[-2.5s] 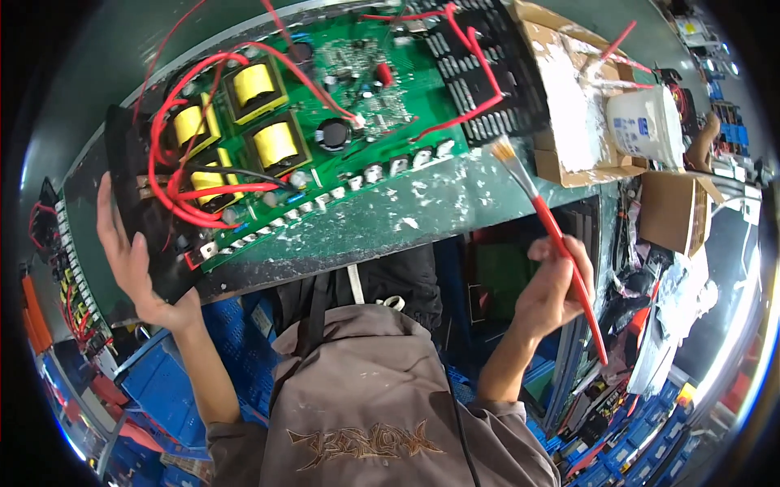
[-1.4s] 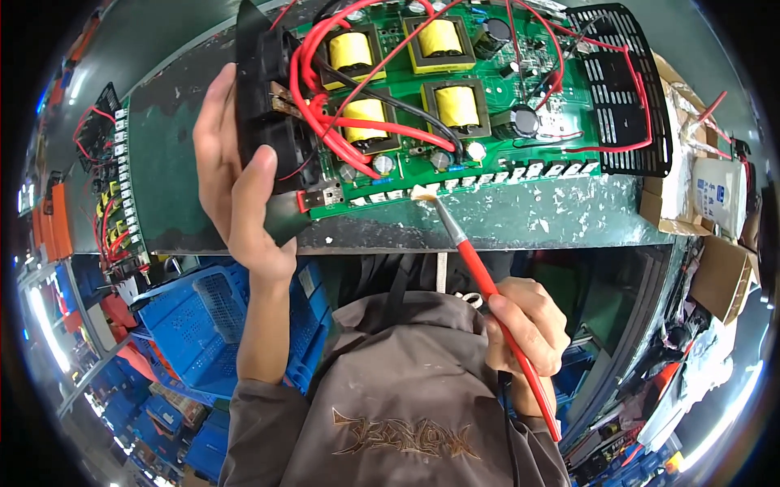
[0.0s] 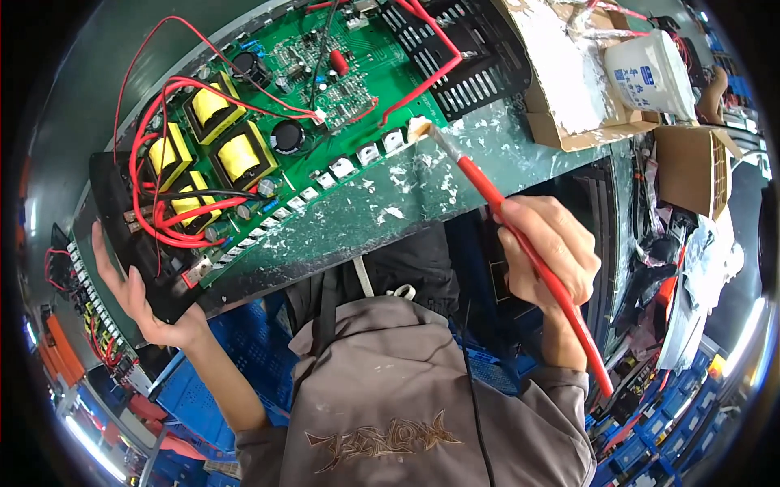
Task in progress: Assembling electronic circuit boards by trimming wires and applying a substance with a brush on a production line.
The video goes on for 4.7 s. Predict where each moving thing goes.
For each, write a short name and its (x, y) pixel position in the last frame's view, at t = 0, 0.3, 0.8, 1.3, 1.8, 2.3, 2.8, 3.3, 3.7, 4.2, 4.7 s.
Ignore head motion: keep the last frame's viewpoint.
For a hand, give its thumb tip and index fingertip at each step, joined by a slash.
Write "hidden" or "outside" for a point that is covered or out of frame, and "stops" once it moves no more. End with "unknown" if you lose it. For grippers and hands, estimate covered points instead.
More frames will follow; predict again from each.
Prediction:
green circuit board with yellow transformers, red wires and black end panels: (280, 128) (280, 126) (279, 132) (245, 141) (251, 134) (269, 125) (278, 127) (256, 102) (259, 98) (242, 109) (222, 177)
red-handled paintbrush: (526, 243) (540, 243) (529, 248) (487, 274) (352, 332) (387, 335) (521, 260) (581, 195) (611, 213) (653, 207) (653, 154)
left hand: (125, 282)/(111, 226) (123, 282)/(110, 225) (129, 273)/(114, 219) (138, 263)/(108, 212) (117, 193)/(113, 157) (124, 196)/(118, 165) (129, 206)/(110, 170) (113, 159)/(101, 122) (111, 144)/(118, 129) (97, 194)/(85, 182) (126, 307)/(114, 292)
right hand: (501, 223)/(507, 202) (516, 232)/(520, 212) (510, 233)/(513, 213) (464, 268)/(466, 247) (346, 329)/(324, 325) (377, 317)/(363, 302) (497, 232)/(503, 217) (602, 209)/(591, 197) (628, 228)/(617, 209) (628, 166)/(632, 160) (619, 144)/(617, 132)

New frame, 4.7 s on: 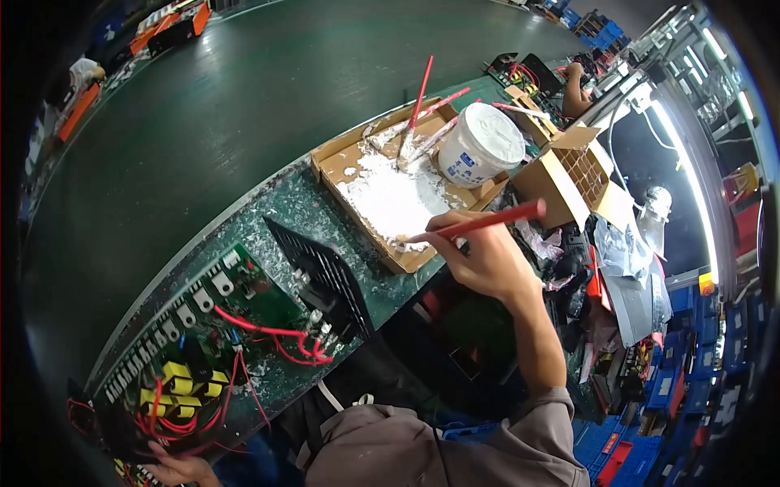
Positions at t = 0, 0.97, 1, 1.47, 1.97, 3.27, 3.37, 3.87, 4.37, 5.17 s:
green circuit board with yellow transformers, red wires and black end panels: (205, 353) (242, 372) (242, 372) (261, 367) (280, 362) (232, 382) (233, 384) (231, 386) (239, 388) (241, 387)
red-handled paintbrush: (469, 226) (453, 173) (462, 168) (485, 167) (493, 319) (217, 475) (225, 478) (240, 466) (254, 463) (293, 443)
left hand: (148, 445)/(136, 433) (191, 441)/(174, 408) (191, 439)/(175, 406) (205, 425)/(191, 394) (222, 433)/(194, 401) (200, 442)/(181, 400) (201, 441)/(182, 402) (200, 439)/(176, 402) (194, 439)/(166, 397) (196, 448)/(161, 400)
right hand: (434, 243)/(431, 234) (431, 194)/(432, 196) (439, 188)/(438, 191) (503, 155)/(491, 166) (597, 298)/(574, 279) outside outside outside/(251, 486) outside/(260, 462) (303, 460)/(277, 430)

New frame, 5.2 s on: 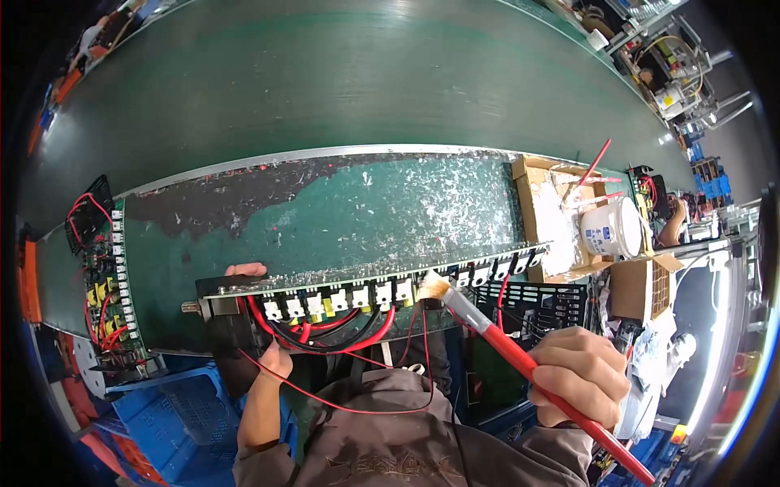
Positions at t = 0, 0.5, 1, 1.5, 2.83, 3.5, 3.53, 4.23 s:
green circuit board with yellow transformers, red wires and black end panels: (366, 302) (365, 305) (362, 303) (358, 303) (319, 296) (387, 288) (389, 290) (379, 296)
red-handled paintbrush: (536, 375) (552, 371) (578, 366) (596, 346) (609, 311) (470, 415) (463, 422) (489, 411)
left hand: (268, 343)/(231, 263) (263, 341)/(229, 267) (255, 342)/(221, 269) (255, 349)/(215, 269) (234, 331)/(200, 296) (271, 325)/(244, 266) (270, 321)/(250, 268) (278, 337)/(255, 273)
right hand: (516, 395)/(538, 360) (540, 392)/(557, 372) (565, 392)/(581, 363) (598, 380)/(603, 345) (597, 322)/(603, 299) (463, 445)/(490, 427) (454, 447)/(480, 429) (470, 412)/(486, 394)

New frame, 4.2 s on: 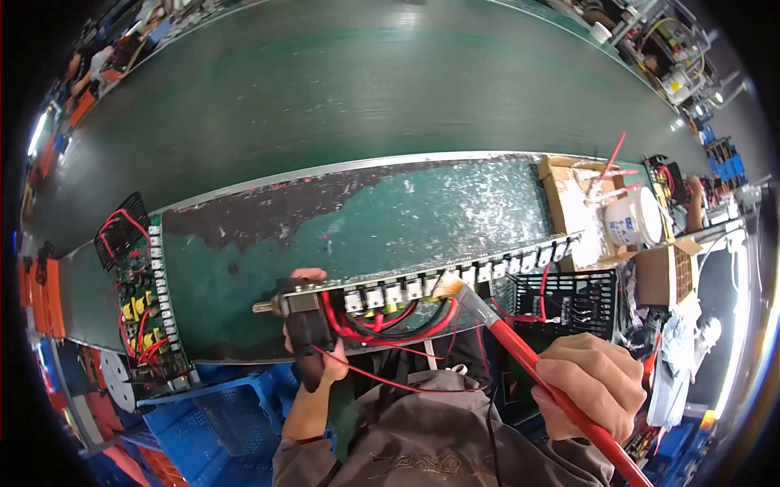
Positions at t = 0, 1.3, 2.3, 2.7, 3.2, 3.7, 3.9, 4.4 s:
green circuit board with yellow transformers, red wires and black end panels: (431, 292) (338, 293) (412, 292) (440, 288) (437, 290) (413, 202) (400, 209) (259, 283)
red-handled paintbrush: (548, 380) (622, 343) (605, 346) (516, 406) (599, 361) (659, 343) (645, 345) (591, 284)
left hand: (336, 336)/(308, 277) (256, 330)/(233, 302) (337, 327)/(283, 268) (343, 334)/(317, 275) (339, 333)/(308, 274) (281, 236)/(285, 232) (280, 224)/(285, 230) (229, 382)/(235, 379)
right hand: (530, 385)/(546, 362) (602, 337)/(614, 323) (587, 352)/(599, 330) (491, 416)/(507, 395) (581, 365)/(598, 348) (660, 349)/(663, 331) (643, 349)/(644, 339) (602, 288)/(598, 288)

